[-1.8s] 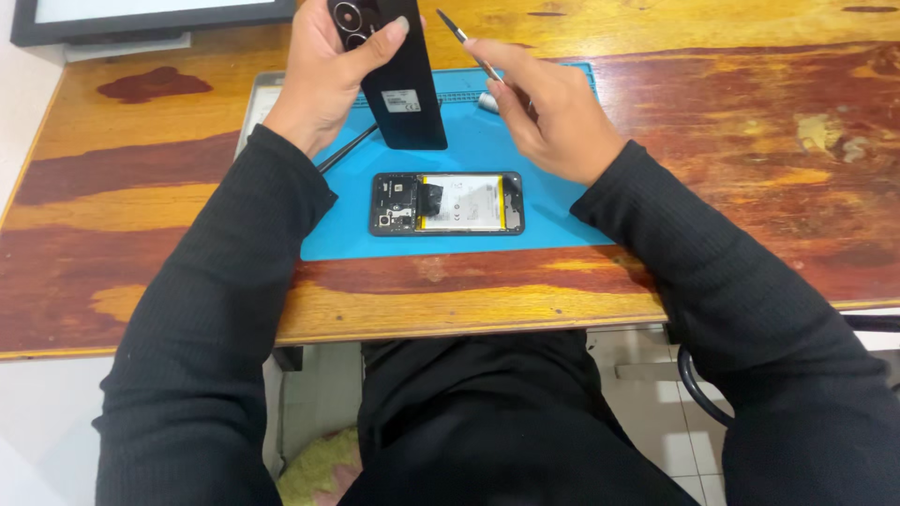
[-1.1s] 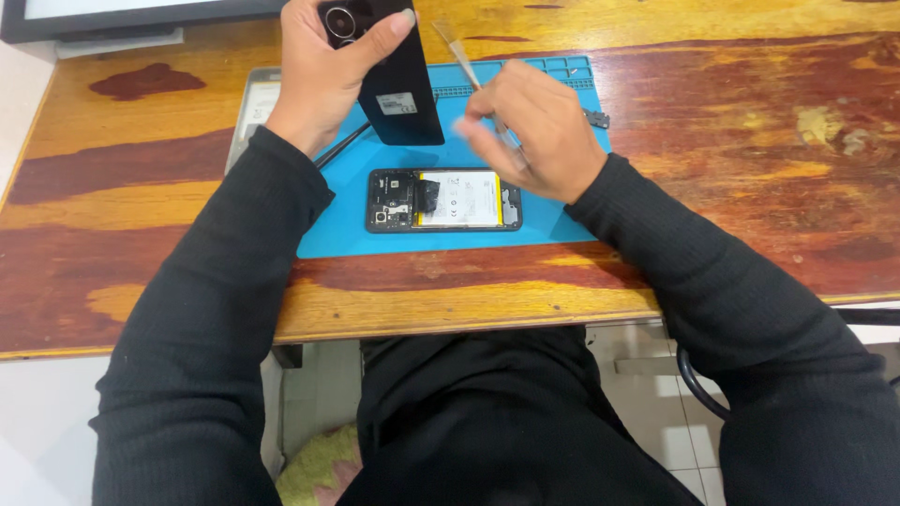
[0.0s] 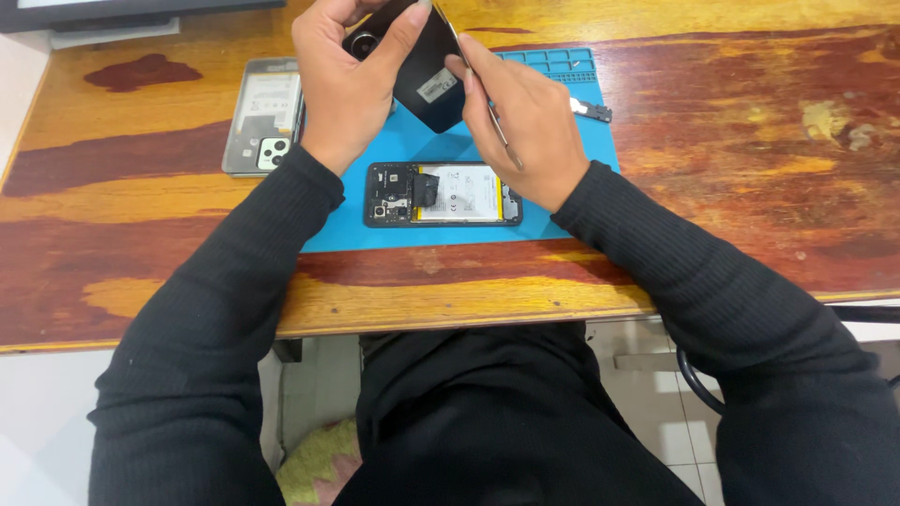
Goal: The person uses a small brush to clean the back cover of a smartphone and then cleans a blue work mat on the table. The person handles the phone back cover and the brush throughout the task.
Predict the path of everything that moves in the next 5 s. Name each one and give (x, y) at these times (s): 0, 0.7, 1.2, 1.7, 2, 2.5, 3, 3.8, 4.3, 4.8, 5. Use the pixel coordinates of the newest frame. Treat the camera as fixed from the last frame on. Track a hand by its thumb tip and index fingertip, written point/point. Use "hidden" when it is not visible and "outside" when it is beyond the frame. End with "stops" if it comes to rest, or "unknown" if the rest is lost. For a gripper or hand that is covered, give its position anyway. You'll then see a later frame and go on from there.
black phone back cover: (420, 60) (411, 60) (397, 69) (404, 73) (403, 74) (408, 74) (408, 73) (407, 74) (400, 72) (379, 62) (386, 80)
flat metal pry tool: (487, 98) (487, 104) (489, 101) (493, 98) (489, 105) (485, 125) (495, 119) (492, 136) (523, 80) (510, 80) (527, 67)
left hand: (420, 13)/outside (412, 9)/(413, 4) (417, 10)/(396, 20) (431, 29)/(421, 38) (430, 29)/(415, 30) (445, 49)/(422, 70) (446, 50)/(424, 67) (443, 48)/(420, 57) (387, 15)/(409, 8) outside (386, 2)/outside
right hand: (469, 78)/(465, 36) (471, 89)/(463, 44) (466, 84)/(449, 48) (475, 80)/(460, 56) (475, 91)/(457, 62) (467, 112)/(455, 96) (476, 104)/(460, 107) (478, 123)/(463, 132) (503, 71)/(487, 25) (485, 76)/(492, 22) (504, 60)/(493, 28)

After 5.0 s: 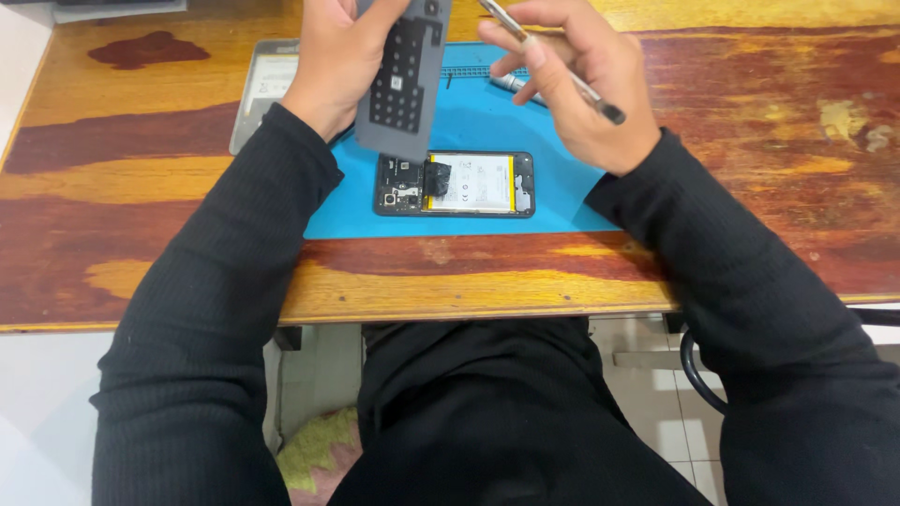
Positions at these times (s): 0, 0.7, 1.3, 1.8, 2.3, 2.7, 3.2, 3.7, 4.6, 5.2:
black phone back cover: (404, 70) (401, 73) (399, 68) (422, 63) (416, 43) (403, 43) (402, 45) (392, 37) (395, 24) (398, 28)
flat metal pry tool: (551, 60) (523, 90) (508, 146) (506, 128) (537, 82) (540, 90) (536, 99) (531, 95) (521, 114) (512, 121)
left hand: outside outside/(408, 0) outside/(395, 8) outside (441, 22)/(449, 3) (438, 31)/(433, 19) (439, 35)/(436, 21) (418, 6)/outside outside outside
right hand: (529, 53)/(518, 19) (511, 84)/(483, 65) (483, 148)/(459, 133) (481, 127)/(454, 116) (524, 73)/(499, 57) (520, 91)/(494, 78) (513, 98)/(488, 86) (512, 100)/(485, 80) (500, 110)/(476, 80) (486, 111)/(464, 84)

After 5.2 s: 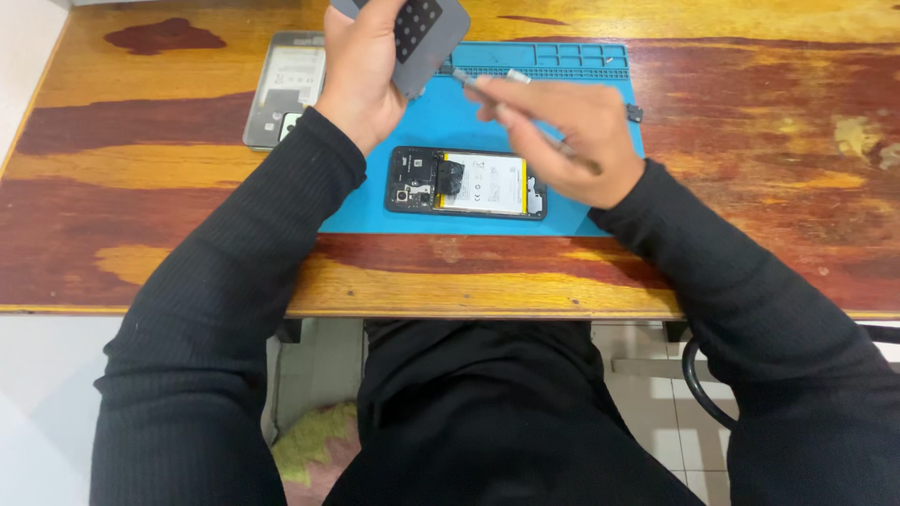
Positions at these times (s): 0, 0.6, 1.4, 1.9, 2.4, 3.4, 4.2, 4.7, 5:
black phone back cover: (413, 25) (421, 42) (464, 84) (419, 105) (422, 105) (425, 113) (428, 110) (432, 113) (450, 100)
flat metal pry tool: (526, 121) (573, 70) (567, 68) (557, 84) (559, 81) (571, 75) (571, 89) (578, 101) (627, 53)
left hand: outside (451, 57)/(432, 6) (475, 90)/(449, 53) (476, 71)/(447, 77) (470, 46)/(440, 74) (474, 66)/(472, 84) (476, 64)/(472, 84) (482, 67)/(470, 90) (482, 41)/(478, 50)
right hand: (501, 111)/(480, 83) (551, 56)/(544, 45) (532, 58)/(539, 64) (538, 83)/(522, 53) (540, 79)/(520, 57) (552, 75)/(529, 65) (549, 89)/(521, 83) (554, 106)/(529, 102) (595, 24)/(567, 10)

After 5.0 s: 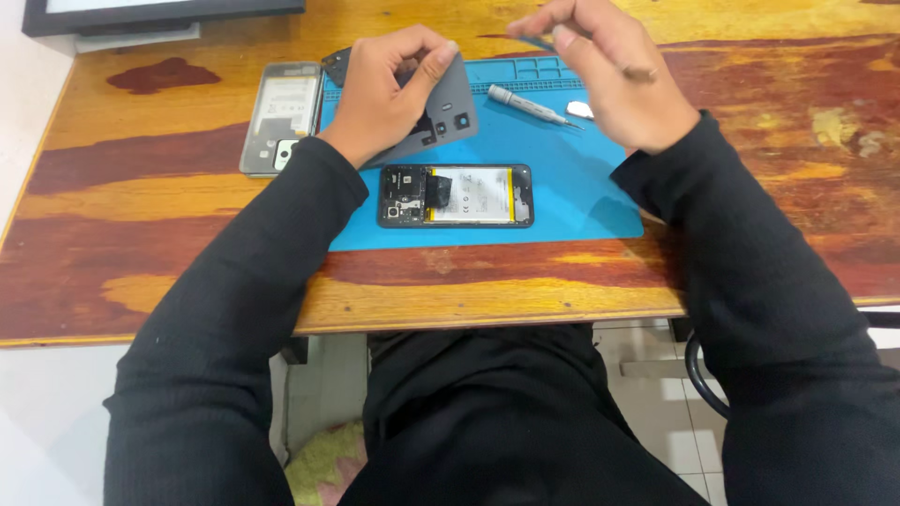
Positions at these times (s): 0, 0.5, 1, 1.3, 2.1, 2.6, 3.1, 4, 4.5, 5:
black phone back cover: (425, 112) (423, 110) (415, 93) (362, 99) (373, 114) (448, 178) (453, 195) (426, 153) (231, 62) (233, 68)
opened smartphone body: (456, 195) (456, 195) (456, 195) (456, 195) (456, 195) (456, 195) (453, 202) (425, 159) (232, 67) (234, 73)
flat metal pry tool: (588, 56) hidden hidden hidden hidden (502, 152) (505, 174) (564, 69) (592, 61) (359, 179)
left hand: (450, 54)/(448, 62) (444, 39)/(447, 42) (419, 20)/(427, 23) (353, 2)/(414, 20) outside/(355, 69) (414, 173)/(424, 103) (418, 240)/(429, 162) (431, 203)/(398, 137) (270, 87)/(188, 69) (270, 89)/(212, 104)
right hand: (554, 31)/(528, 20) (520, 91)/(476, 60) (535, 112)/(493, 106) (505, 100)/(520, 83) (403, 203)/(441, 88) (498, 218)/(491, 149) (500, 236)/(497, 159) (530, 99)/(542, 85) (570, 73)/(589, 59) (346, 195)/(335, 147)

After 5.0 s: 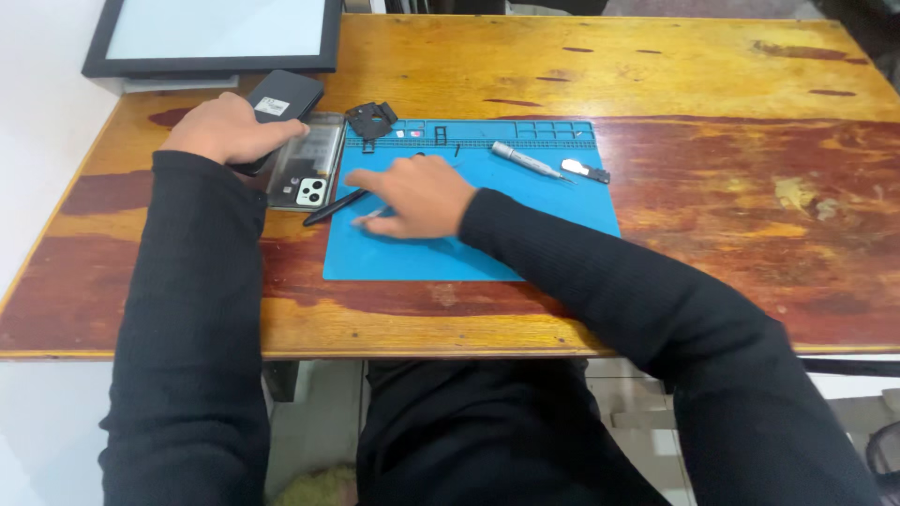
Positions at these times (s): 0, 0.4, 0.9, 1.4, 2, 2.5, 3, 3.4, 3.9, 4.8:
black phone back cover: (270, 112) (295, 122) (316, 138) (317, 143) (299, 145) stops
opened smartphone body: (271, 117) (296, 128) (317, 144) (317, 149) (298, 149) stops
flat metal pry tool: (374, 215) (402, 192) (382, 225) (407, 241) (429, 262) (433, 263) (487, 246) (530, 227) (559, 182) (568, 169)
small black brush: (342, 202) (365, 211) (402, 208) (407, 219) (438, 228) (459, 235) (480, 229) (498, 198) (544, 155) (547, 146)
left hand: (300, 132)/(245, 142) (323, 140)/(264, 145) (342, 153)/(285, 156) (343, 154)/(278, 144) (432, 156)/(450, 126) (448, 149)/(455, 128) (445, 139)/(447, 133) (442, 138)/(434, 135) (431, 113)/(437, 125) (443, 118)/(444, 139)
right hand: (361, 229)/(355, 186) (366, 213)/(397, 195) (356, 261)/(371, 223) (381, 265)/(385, 233) (407, 289)/(401, 245) (414, 289)/(413, 256) (419, 320)/(447, 263) (483, 252)/(498, 238) (557, 175)/(556, 170) (564, 158)/(562, 157)

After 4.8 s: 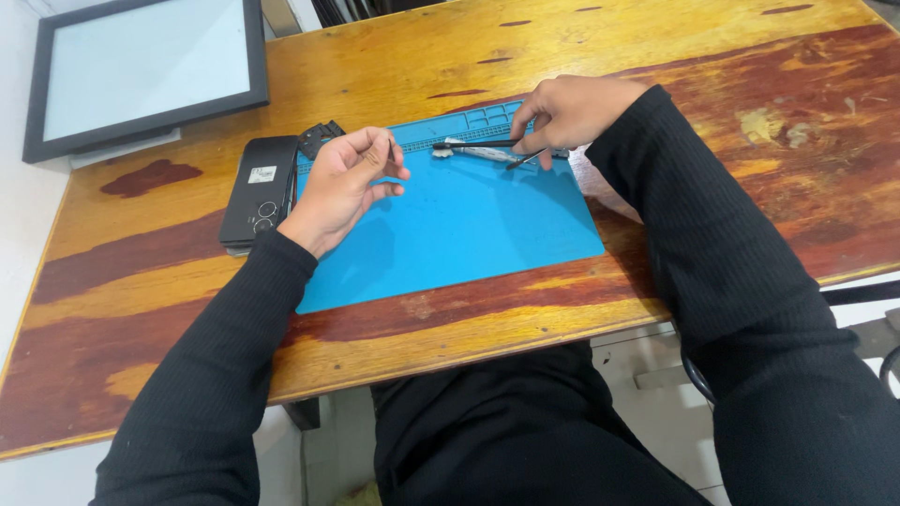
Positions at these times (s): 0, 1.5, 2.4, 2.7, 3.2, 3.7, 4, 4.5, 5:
flat metal pry tool: (526, 160) (499, 174) (523, 193) (537, 207) (536, 193) (530, 167) (555, 209) (596, 171) (541, 178)
small black brush: (495, 145) (472, 161) (476, 191) (488, 209) (488, 189) (499, 158) (508, 218) (549, 180) (500, 174)
left hand: (387, 138)/(393, 158) (349, 154)/(347, 155) stops
right hand: (519, 151)/(518, 149) (497, 168)/(477, 154) (518, 195)/(483, 188) (521, 205)/(491, 202) (525, 197)/(497, 193) (534, 161)/(508, 157) (545, 202)/(517, 208) (595, 165)/(571, 166) (539, 173)/(522, 166)

